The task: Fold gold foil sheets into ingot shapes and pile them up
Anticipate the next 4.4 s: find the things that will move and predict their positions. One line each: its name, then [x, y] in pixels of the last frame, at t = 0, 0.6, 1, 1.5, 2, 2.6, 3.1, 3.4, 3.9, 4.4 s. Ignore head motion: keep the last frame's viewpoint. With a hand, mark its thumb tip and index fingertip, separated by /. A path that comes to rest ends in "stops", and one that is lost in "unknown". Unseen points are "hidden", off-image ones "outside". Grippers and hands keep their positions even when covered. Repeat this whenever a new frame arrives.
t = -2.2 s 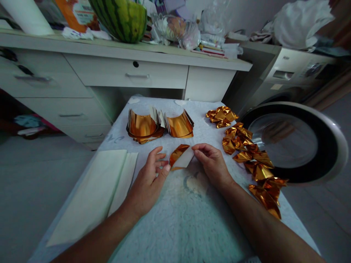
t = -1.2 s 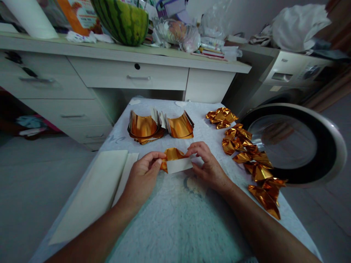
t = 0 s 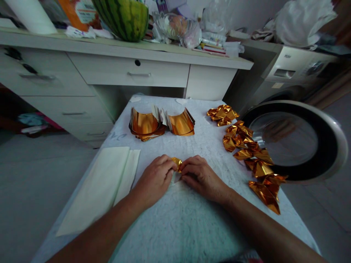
left hand: [172, 170]/[178, 174] [175, 176]/[177, 180] [176, 176]/[177, 180] [175, 176]/[177, 180] [175, 175]/[177, 179] [175, 176]/[176, 179] stops
right hand: [182, 178]/[180, 179] [185, 176]/[181, 172] [186, 176]/[180, 171] [188, 178]/[180, 170] [188, 177]/[180, 169] [185, 177]/[177, 167] [184, 175]/[176, 165] [184, 176]/[176, 164] [180, 175]/[175, 161] [182, 176]/[174, 155]

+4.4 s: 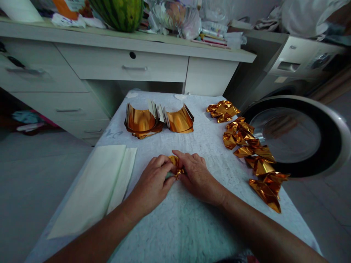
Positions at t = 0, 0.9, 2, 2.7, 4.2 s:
left hand: [173, 177]/[177, 175] [172, 178]/[177, 175] [171, 176]/[175, 174] [161, 165]/[163, 165] [165, 172]/[166, 168]
right hand: [181, 174]/[172, 153] [179, 175]/[172, 152] [184, 178]/[180, 174] [178, 179]/[174, 177] [190, 168]/[186, 171]

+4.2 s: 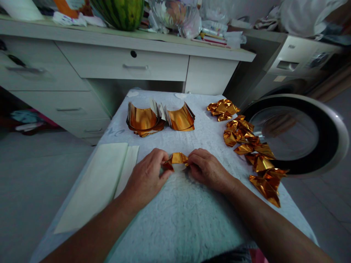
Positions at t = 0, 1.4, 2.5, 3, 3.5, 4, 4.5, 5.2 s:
right hand: [192, 165]/[188, 168] [189, 166]/[183, 167] [189, 165]/[185, 165] [188, 163]/[187, 165] [185, 168]/[185, 166] [184, 163]/[184, 165] [185, 161]/[186, 158] [186, 158]/[187, 158]

